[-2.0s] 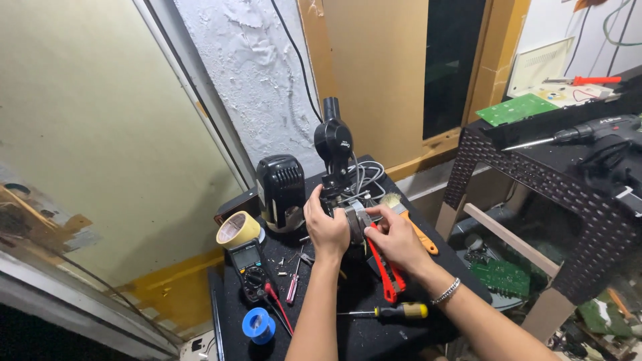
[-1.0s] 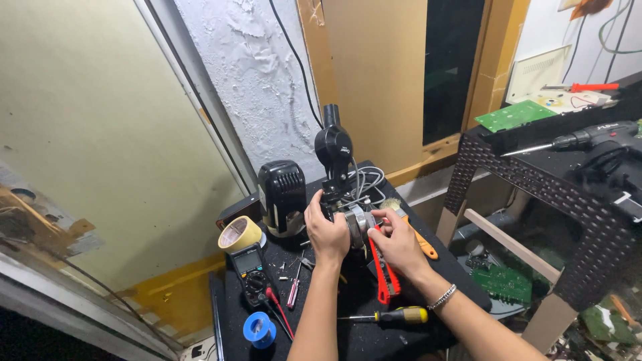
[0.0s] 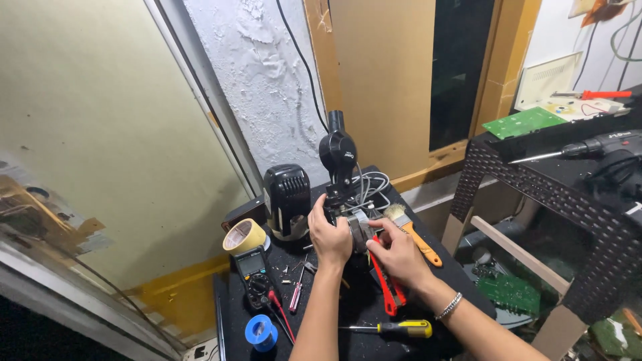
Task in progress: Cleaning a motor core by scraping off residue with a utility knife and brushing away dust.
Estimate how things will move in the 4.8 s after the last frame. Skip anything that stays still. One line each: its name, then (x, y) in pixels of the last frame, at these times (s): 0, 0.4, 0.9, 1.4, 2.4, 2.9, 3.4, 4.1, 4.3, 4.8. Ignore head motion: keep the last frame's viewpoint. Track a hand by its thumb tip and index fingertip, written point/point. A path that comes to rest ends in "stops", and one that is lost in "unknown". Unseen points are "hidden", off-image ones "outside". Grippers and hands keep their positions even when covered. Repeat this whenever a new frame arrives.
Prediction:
red utility knife: (387, 282) (402, 246) (409, 272) (400, 278) (400, 278) hidden hidden (380, 215) (391, 220) (410, 220)
right hand: (369, 241)/(368, 222) (389, 213)/(386, 212) (388, 244)/(387, 224) (413, 253)/(422, 247) unknown

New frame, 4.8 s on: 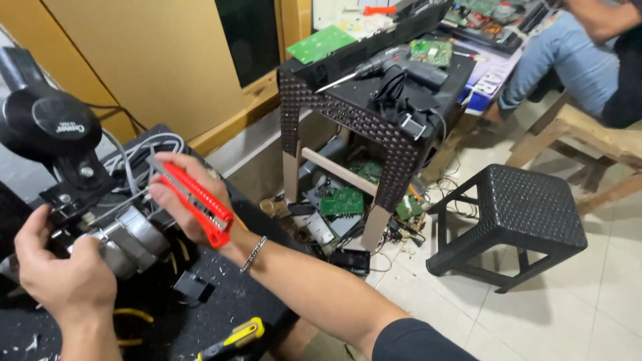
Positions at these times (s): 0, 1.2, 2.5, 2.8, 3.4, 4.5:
red utility knife: (195, 201) (200, 192) (197, 220) (206, 231) (225, 210) (195, 180)
left hand: (83, 239)/(44, 208) (78, 240)/(33, 204) stops
right hand: (153, 189)/(158, 157) (144, 202)/(138, 192) (181, 213)/(153, 200) (172, 215)/(162, 188) (200, 186)/(201, 169) (131, 202)/(124, 196)

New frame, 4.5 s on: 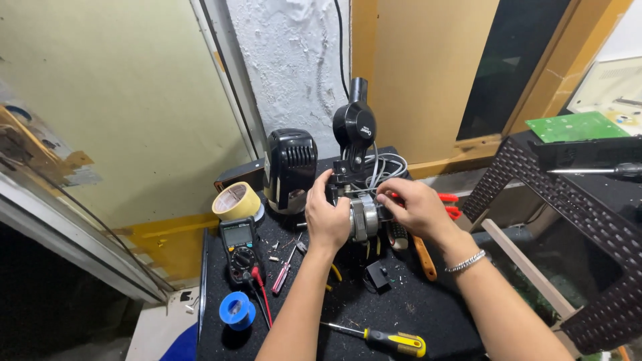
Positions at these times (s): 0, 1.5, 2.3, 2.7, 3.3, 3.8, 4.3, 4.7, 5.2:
red utility knife: (437, 204) (437, 216) stops
right hand: (378, 196)/(375, 190) (374, 203)/(374, 199) (377, 202)/(377, 200) (377, 202)/(377, 199) (376, 204)/(376, 201) (376, 204)/(376, 202) (375, 201)/(376, 200) (376, 205)/(376, 204) (378, 207)/(381, 205)

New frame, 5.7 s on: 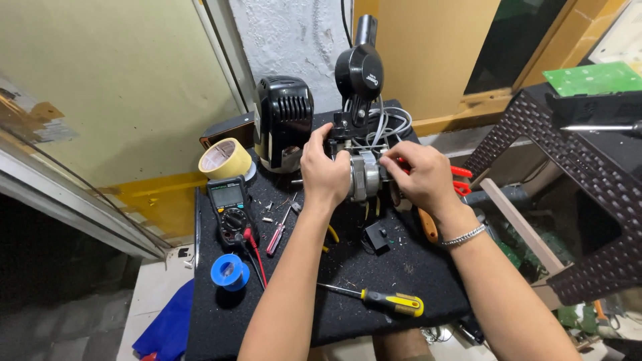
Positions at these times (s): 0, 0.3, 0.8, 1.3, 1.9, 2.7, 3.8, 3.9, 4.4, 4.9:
red utility knife: (449, 175) (448, 177) (450, 181) (409, 222) (402, 227) (402, 230) (397, 230) stops
left hand: (338, 158)/(330, 126) (339, 159)/(331, 127) (339, 160)/(330, 127) (340, 166)/(330, 130) (341, 169)/(330, 130) stops

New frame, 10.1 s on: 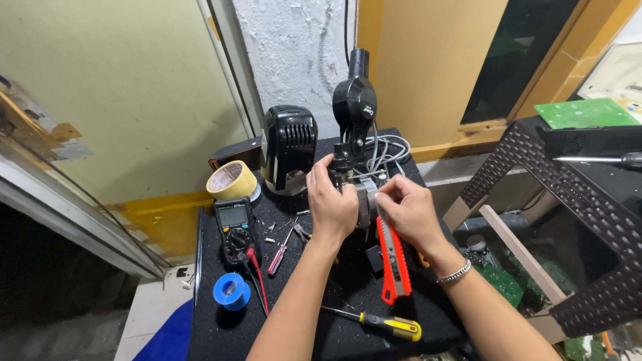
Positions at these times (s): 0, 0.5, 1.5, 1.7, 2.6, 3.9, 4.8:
right hand: (378, 195)/(376, 194) (377, 199)/(376, 198) (377, 195)/(376, 194) (376, 196)/(376, 195) (383, 197)/(382, 195) (382, 195)/(381, 193) (402, 211)/(405, 188)

